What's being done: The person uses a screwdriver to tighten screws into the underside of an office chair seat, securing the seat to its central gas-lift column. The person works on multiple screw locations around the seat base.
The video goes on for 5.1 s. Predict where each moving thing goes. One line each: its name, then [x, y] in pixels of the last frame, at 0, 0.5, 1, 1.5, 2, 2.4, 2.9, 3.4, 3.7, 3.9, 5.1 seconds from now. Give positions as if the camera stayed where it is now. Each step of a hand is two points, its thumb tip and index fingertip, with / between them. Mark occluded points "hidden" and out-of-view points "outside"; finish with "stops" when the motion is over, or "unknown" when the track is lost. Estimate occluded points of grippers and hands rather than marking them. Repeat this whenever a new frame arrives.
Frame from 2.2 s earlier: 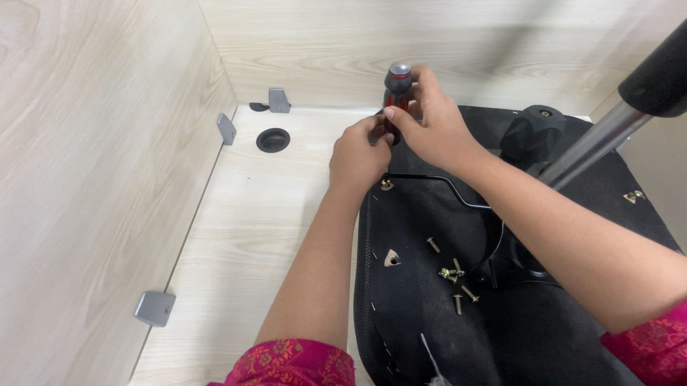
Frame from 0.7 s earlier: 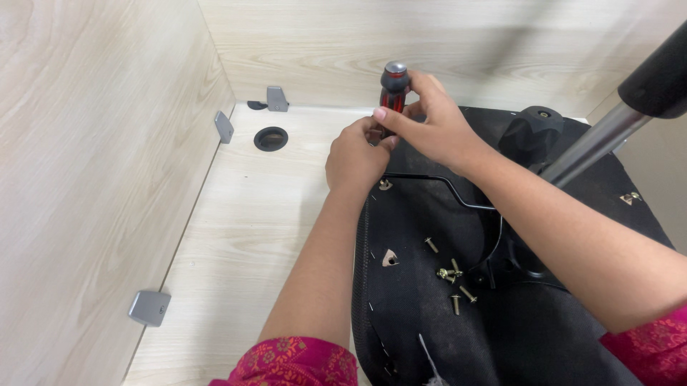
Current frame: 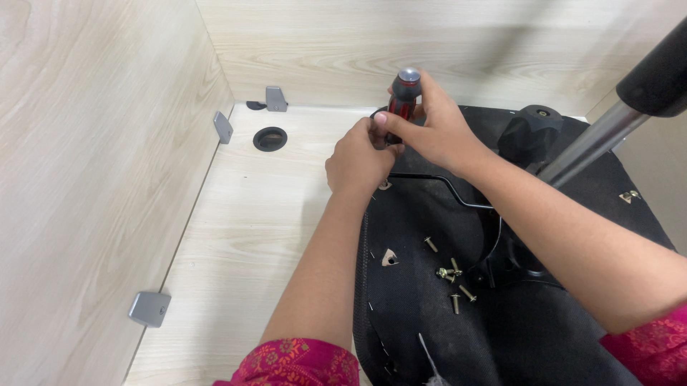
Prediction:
red and black screwdriver: [399, 110] [389, 108] [399, 106] [430, 104] [430, 118] [430, 120] [433, 120] [439, 119] [454, 119] [473, 125] [521, 174]
brass screw: [385, 183] [385, 183] [385, 183] [385, 183] hidden hidden hidden hidden [386, 204] [406, 224] [426, 260]
left hand: [400, 151]/[384, 141] [398, 142]/[385, 132] [397, 145]/[380, 130] [346, 187]/[339, 170] [385, 193]/[378, 168] [388, 181]/[388, 183] [379, 187]/[381, 187] [379, 190]/[381, 186] [387, 208]/[387, 195] [405, 224]/[411, 224] [383, 265]/[354, 280]
right hand: [377, 120]/[395, 95] [380, 122]/[391, 91] [398, 113]/[397, 82] [432, 97]/[451, 67] [434, 112]/[451, 93] [438, 114]/[454, 95] [443, 110]/[458, 95] [448, 107]/[463, 93] [455, 112]/[481, 95] [467, 121]/[495, 95] [510, 172]/[538, 143]

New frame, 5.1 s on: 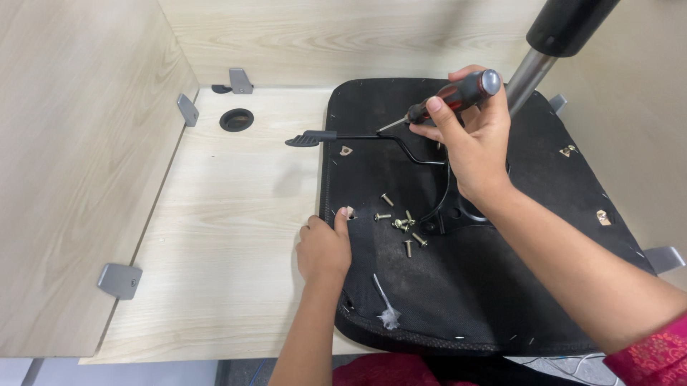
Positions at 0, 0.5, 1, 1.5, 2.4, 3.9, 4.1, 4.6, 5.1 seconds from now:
red and black screwdriver: [442, 104] [496, 105] [630, 117] outside outside outside outside outside outside
black office chair seat with column: [472, 196] [467, 199] [507, 208] [523, 226] [553, 207] [536, 218] stops
left hand: [344, 211]/[320, 231] [338, 201]/[317, 221] [391, 201]/[363, 190] [606, 225]/[546, 173] outside/[657, 247] [660, 302]/[629, 254] [655, 298]/[640, 262] outside/[686, 314] [672, 310]/[681, 310]
right hand: [432, 102]/[454, 75] [484, 106]/[512, 76] [637, 115]/[657, 83] outside outside outside outside outside outside

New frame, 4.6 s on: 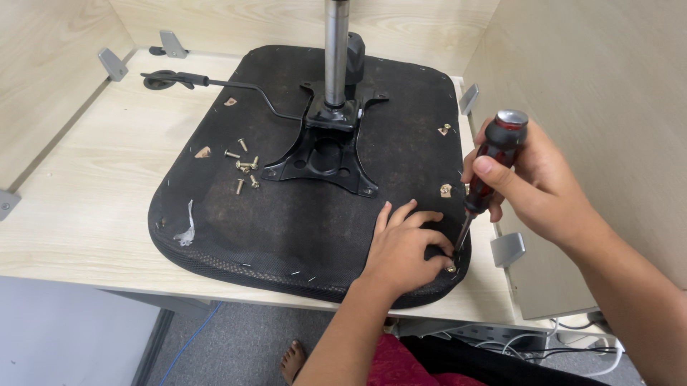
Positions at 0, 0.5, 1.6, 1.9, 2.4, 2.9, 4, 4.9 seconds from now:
red and black screwdriver: [487, 175] [483, 186] [488, 186] [492, 189] [500, 199] [503, 201] [494, 199] [509, 202]
left hand: [446, 267]/[446, 259] [434, 254]/[443, 255] [437, 251]/[442, 248] [445, 271]/[449, 265] [448, 276]/[447, 266] [445, 275]/[448, 266] [495, 244]/[485, 207] [492, 219]/[505, 191]
right hand: [482, 161]/[481, 142] [482, 169]/[476, 150] [485, 175]/[476, 156] [488, 183]/[478, 160] [491, 200]/[487, 178] [503, 213]/[505, 156] [498, 182]/[508, 151] [525, 185]/[516, 169]

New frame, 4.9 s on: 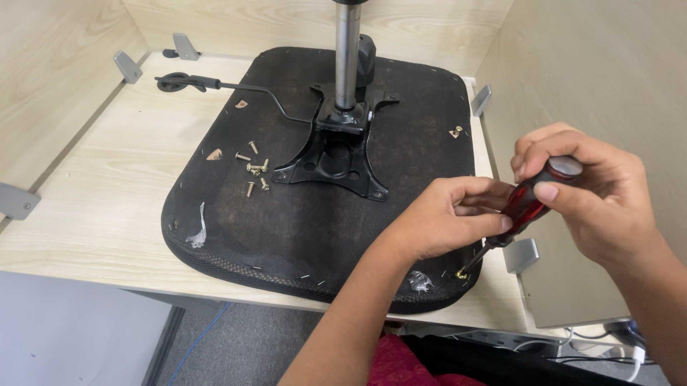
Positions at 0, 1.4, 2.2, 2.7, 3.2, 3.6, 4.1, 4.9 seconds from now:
red and black screwdriver: [524, 208] [515, 208] [513, 206] [511, 210] [513, 210] [509, 209] [506, 207] [510, 203]
left hand: [506, 224]/[520, 196] [511, 229]/[516, 186] [513, 218]/[515, 177] [518, 223]/[520, 183] [513, 224]/[509, 188] [512, 211]/[512, 171] [518, 227]/[513, 182] [511, 203]/[514, 164]
right hand: [542, 191]/[532, 175] [529, 184]/[542, 155] [531, 181]/[533, 151] [526, 191]/[537, 149] [538, 194]/[525, 150] [536, 193]/[519, 159] [528, 192]/[515, 162] [534, 181]/[516, 154]

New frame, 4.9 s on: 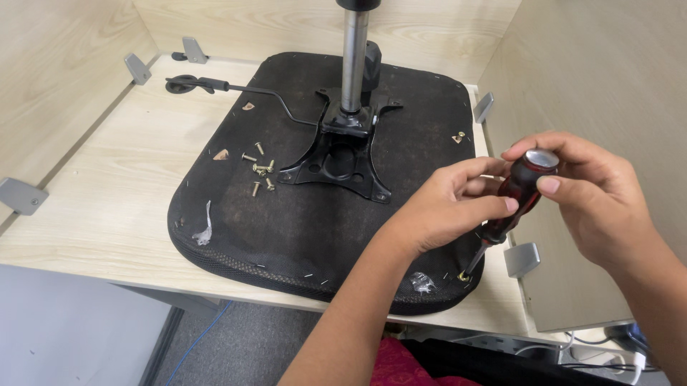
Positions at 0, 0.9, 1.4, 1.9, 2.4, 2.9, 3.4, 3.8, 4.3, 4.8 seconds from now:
left hand: [513, 204]/[516, 167] [522, 220]/[519, 184] [524, 214]/[520, 180] [518, 213]/[522, 178] [519, 206]/[524, 172] [519, 214]/[515, 178] [522, 222]/[511, 189] [510, 202]/[511, 176] [511, 202]/[509, 178] [515, 208]/[505, 177]
right hand: [535, 182]/[517, 156] [525, 189]/[530, 155] [538, 192]/[520, 162] [544, 187]/[519, 161] [539, 187]/[524, 170] [524, 189]/[526, 159] [511, 194]/[516, 158] [534, 187]/[506, 163] [522, 190]/[512, 162] [519, 187]/[520, 157]

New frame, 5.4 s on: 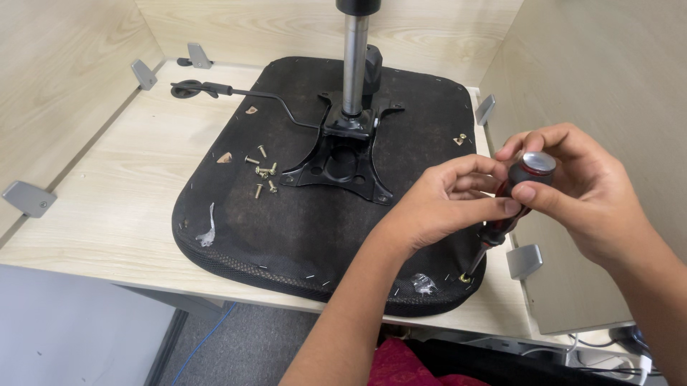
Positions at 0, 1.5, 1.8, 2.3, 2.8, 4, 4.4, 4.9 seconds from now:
left hand: [512, 205]/[511, 178] [509, 208]/[510, 176] [508, 213]/[506, 180] [507, 203]/[509, 171] [504, 200]/[506, 168] [511, 211]/[512, 181] [506, 208]/[509, 174] [507, 217]/[501, 188]
right hand: [521, 185]/[525, 159] [533, 188]/[511, 162] [516, 190]/[522, 160] [531, 187]/[507, 154] [533, 185]/[512, 167] [528, 190]/[511, 166] [517, 195]/[519, 160] [522, 198]/[519, 160]

